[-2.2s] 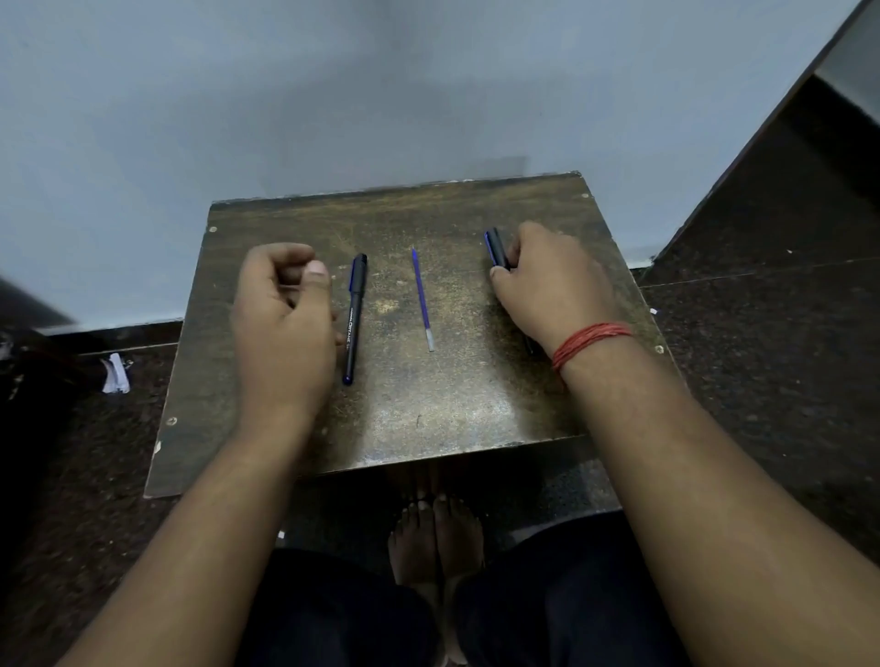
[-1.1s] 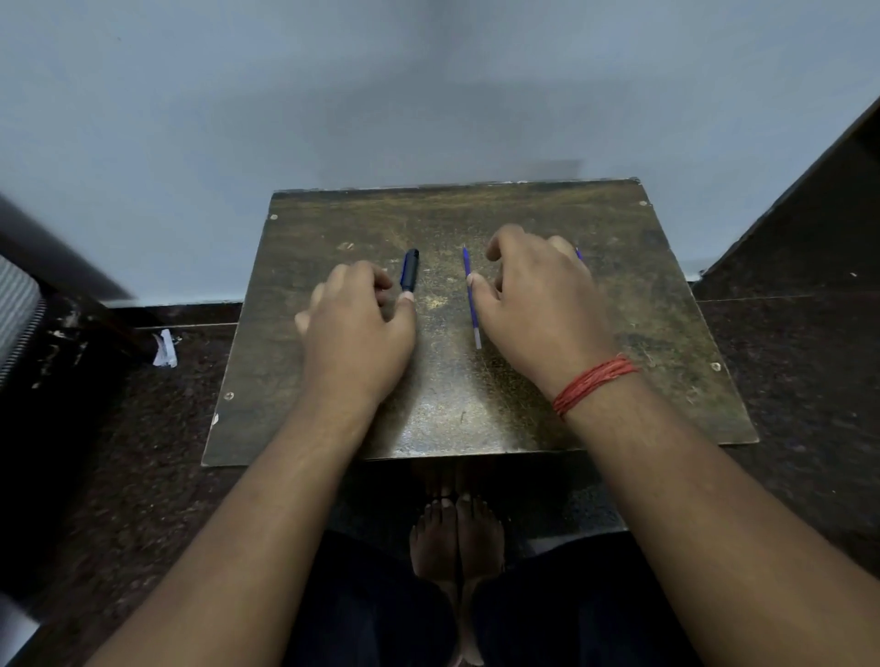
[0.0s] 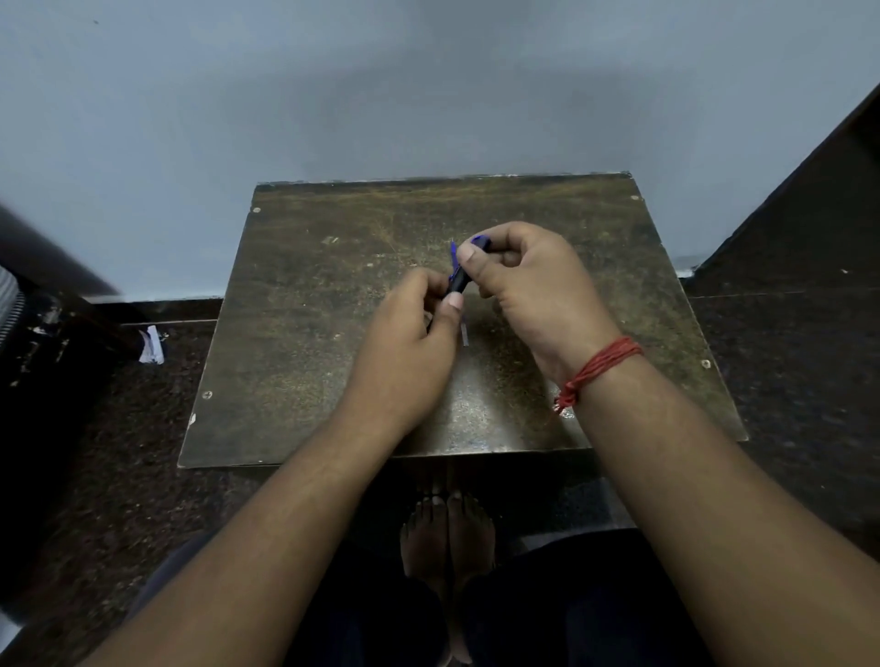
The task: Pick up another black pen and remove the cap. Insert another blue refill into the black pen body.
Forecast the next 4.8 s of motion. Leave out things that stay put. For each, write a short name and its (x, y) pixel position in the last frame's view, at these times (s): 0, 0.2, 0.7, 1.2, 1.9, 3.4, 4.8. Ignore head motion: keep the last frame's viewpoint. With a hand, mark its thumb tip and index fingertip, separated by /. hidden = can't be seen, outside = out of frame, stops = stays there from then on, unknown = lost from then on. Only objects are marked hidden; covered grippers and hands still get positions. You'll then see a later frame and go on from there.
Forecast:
black pen body: (441, 305) (440, 298) (457, 282) (422, 281) (422, 272) (459, 283) (461, 281)
black pen cap with blue clip: (467, 263) (463, 260) (480, 244) (508, 278) (517, 300) stops
black and blue pen grip tip: hidden hidden hidden (425, 252) (427, 245) (476, 248) (474, 249)
left hand: (455, 294)/(460, 300) (449, 285)/(458, 308) (463, 271)/(486, 291) (423, 282)/(449, 277) (424, 271)/(448, 272) (451, 284)/(479, 312) (452, 284)/(481, 311)
right hand: (459, 250)/(463, 255) (447, 256)/(452, 264) (471, 239)/(466, 240) (489, 265)/(522, 253) (510, 254)/(532, 269) (474, 246)/(478, 246) (470, 237)/(484, 239)

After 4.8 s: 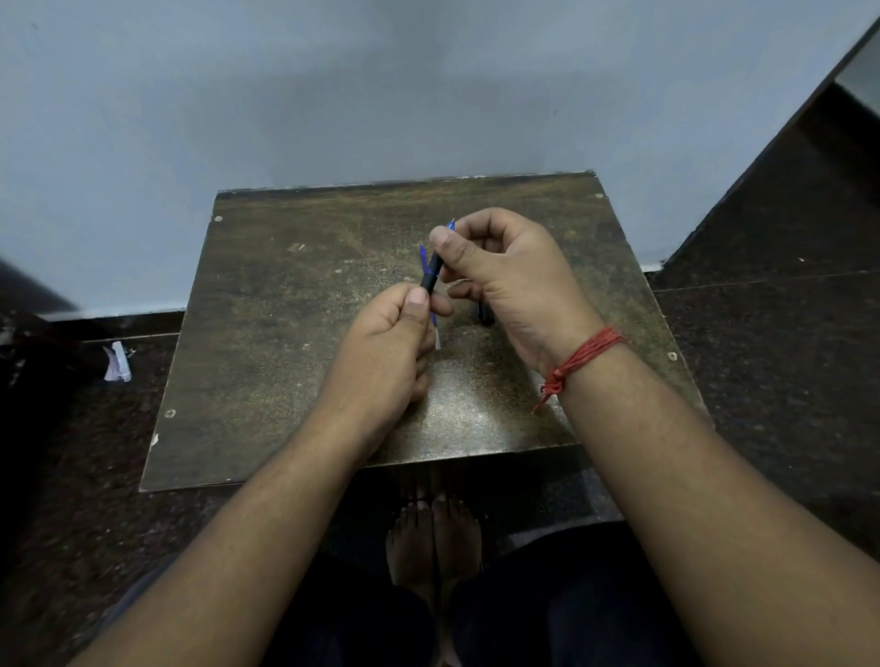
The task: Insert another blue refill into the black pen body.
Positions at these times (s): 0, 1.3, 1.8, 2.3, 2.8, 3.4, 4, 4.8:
black pen body: (426, 285) (428, 287) (431, 288) (439, 293) (433, 288) (438, 289) (399, 273) (424, 286)
black and blue pen grip tip: (440, 252) (444, 249) (451, 244) (528, 185) (504, 250) (475, 241) (444, 263) (444, 263)
blue pen refill: hidden hidden (439, 272) (462, 250) (449, 251) (456, 253) (410, 236) (555, 205)
left hand: (420, 288)/(449, 314) (421, 291)/(450, 316) (424, 291)/(452, 316) (429, 299)/(460, 321) (423, 294)/(454, 318) (428, 296)/(458, 317) (391, 281)/(421, 302) (417, 292)/(445, 314)
right hand: (435, 240)/(450, 242) (460, 248)/(433, 234) (461, 237)/(443, 228) (538, 176)/(541, 172) (501, 248)/(512, 252) (469, 234)/(481, 228) (467, 190)/(465, 224) (570, 179)/(565, 191)

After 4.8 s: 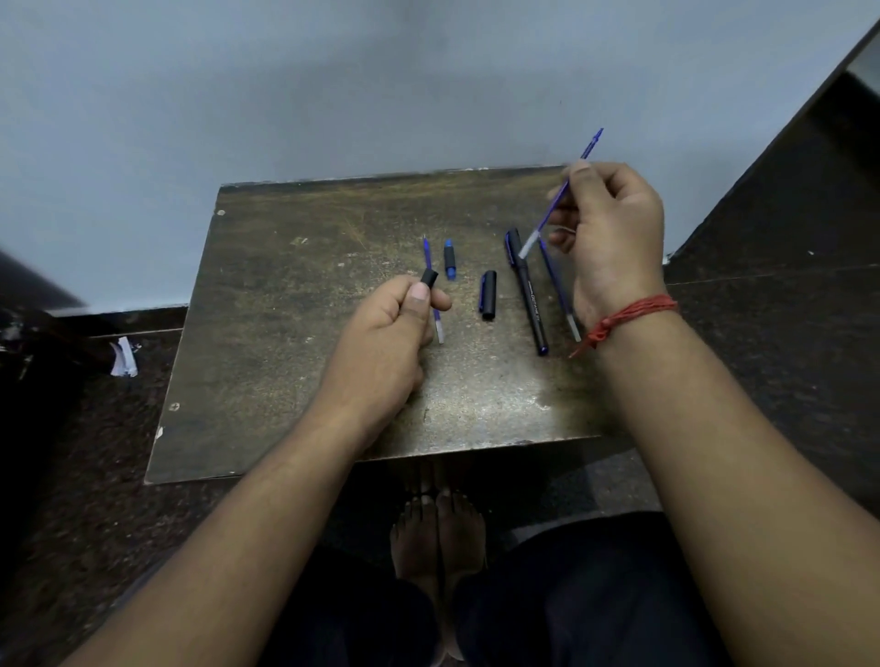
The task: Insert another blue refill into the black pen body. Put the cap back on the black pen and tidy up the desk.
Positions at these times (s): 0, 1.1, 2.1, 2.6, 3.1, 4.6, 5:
black pen body: (428, 279) (421, 275) (368, 259) (369, 264) (319, 256) (415, 274) (425, 323)
blue pen refill: (433, 292) (433, 292) (399, 275) (392, 286) (384, 289) (445, 212) (445, 251)
blue pen refill: (560, 195) (558, 286) (558, 286) (558, 286) (558, 286) hidden hidden
left hand: (420, 285)/(449, 307) (412, 284)/(443, 307) (364, 264)/(400, 283) (364, 271)/(397, 287) (316, 264)/(350, 271) (409, 277)/(434, 299) (431, 290)/(458, 307)
right hand: (576, 169)/(570, 182) (572, 243)/(578, 247) (419, 285)/(423, 289) (428, 275)/(433, 270) (404, 281)/(405, 272) (422, 250)/(435, 225) (452, 209)/(447, 230)

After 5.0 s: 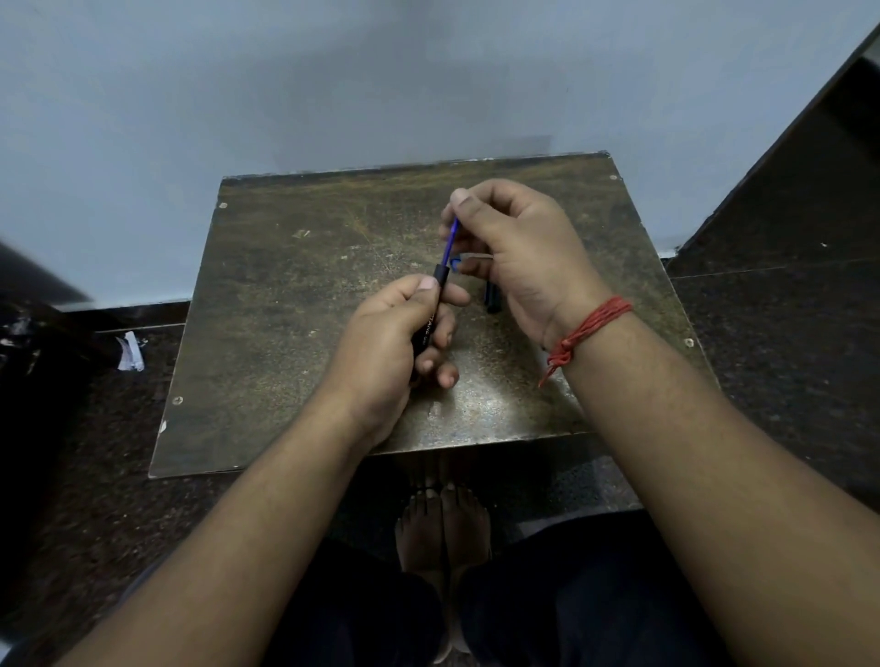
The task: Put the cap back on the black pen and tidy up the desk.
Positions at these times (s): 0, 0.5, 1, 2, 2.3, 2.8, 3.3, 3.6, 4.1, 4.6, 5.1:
black pen body: (429, 316) (414, 311) (409, 311) (432, 317) (431, 317) (424, 317) (421, 318) (430, 324) (424, 318) stops
black and blue pen grip tip: (455, 261) (455, 236) (453, 205) (468, 198) (469, 201) (440, 235) (438, 240) (448, 250) (442, 248) (436, 243) (436, 238)
blue pen refill: (450, 242) (425, 232) (417, 230) (451, 250) (451, 251) hidden hidden hidden hidden hidden hidden
left hand: (435, 282)/(463, 299) (415, 276)/(448, 286) (410, 272)/(442, 284) (435, 283)/(465, 301) (434, 283)/(464, 303) (427, 279)/(458, 299) (427, 279)/(460, 299) (439, 286)/(466, 298) (433, 282)/(460, 294) (427, 277)/(454, 289) (429, 279)/(453, 290)
right hand: (456, 199)/(452, 220) (447, 232)/(461, 230) (465, 221)/(451, 216) (465, 214)/(449, 208) (467, 217)/(449, 211) (440, 251)/(428, 245) (423, 255)/(439, 261) (452, 221)/(449, 216) (447, 212)/(447, 233) (444, 218)/(438, 224) (445, 213)/(435, 222)

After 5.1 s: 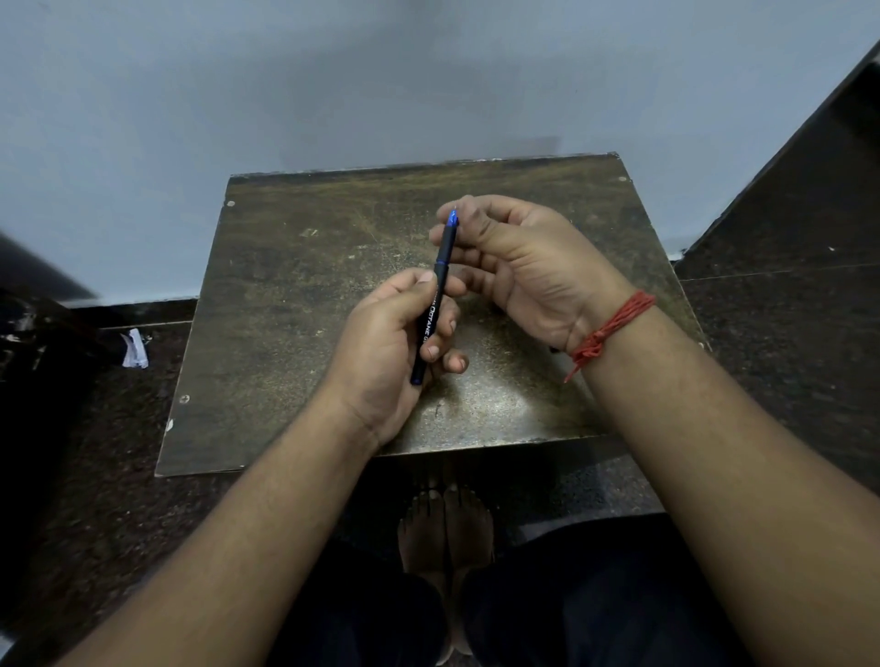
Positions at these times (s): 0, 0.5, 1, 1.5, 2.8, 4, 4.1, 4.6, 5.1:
black pen body: (432, 316) (430, 315) (432, 314) (430, 315) (424, 276) (435, 317) (438, 318) (439, 319) (431, 309)
black pen cap with blue clip: hidden hidden hidden hidden hidden (510, 194) (507, 199) (496, 208) (453, 236)
black and blue pen grip tip: (448, 238) (445, 237) (445, 239) (446, 239) (437, 237) (459, 250) (463, 252) (467, 257) hidden
left hand: (438, 279)/(463, 290) (438, 278)/(461, 284) (439, 274)/(460, 280) (439, 275)/(459, 279) (421, 267)/(433, 279) (443, 281)/(453, 292) (447, 282)/(458, 291) (447, 291)/(457, 286) (434, 284)/(436, 294)
right hand: (455, 213)/(444, 222) (455, 211)/(440, 225) (454, 222)/(434, 226) (454, 223)/(436, 228) (448, 214)/(441, 220) (503, 197)/(501, 192) (504, 199)/(506, 182) (497, 207)/(486, 191) (456, 235)/(441, 229)

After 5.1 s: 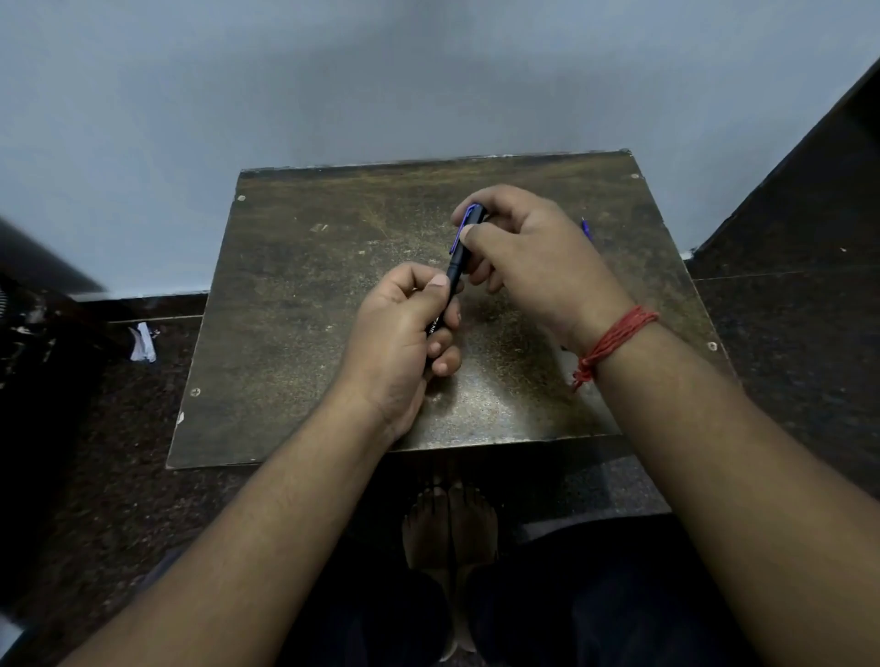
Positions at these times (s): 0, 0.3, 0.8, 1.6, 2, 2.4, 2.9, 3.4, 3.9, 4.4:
black pen body: (443, 305) (436, 282) (478, 267) (499, 290) (497, 290) (461, 295) (333, 299) (261, 347) stops
black capped pen: (555, 303) (555, 303) hidden hidden (557, 285) (477, 335) (439, 314) (398, 291) stops
black pen cap with blue clip: (466, 232) (448, 227) (497, 205) (491, 236) (498, 244) (469, 244) (373, 252) stops
blue pen refill: hidden (583, 276) (583, 276) (583, 276) (583, 276) (583, 276) (583, 276) (583, 276) (512, 254) (472, 253)
blue pen refill: (586, 230) (586, 230) (586, 230) (586, 230) (586, 230) (586, 230) (586, 230) (586, 230) (517, 247) (476, 248)
left hand: (445, 280)/(447, 291) (428, 274)/(430, 286) (456, 273)/(468, 278) (454, 290)/(425, 233) (448, 290)/(417, 235) (417, 275)/(380, 220) (343, 275)/(310, 218) (371, 283)/(345, 225) (431, 289)/(397, 228) (414, 283)/(377, 224)
right hand: (469, 231)/(453, 225) (436, 227)/(434, 211) (478, 203)/(503, 152) (482, 237)/(503, 225) (527, 231)/(556, 225) (458, 284)/(475, 246) (387, 289)/(391, 255) (426, 253)/(443, 241) (540, 274)/(531, 261) (498, 281)/(488, 274)

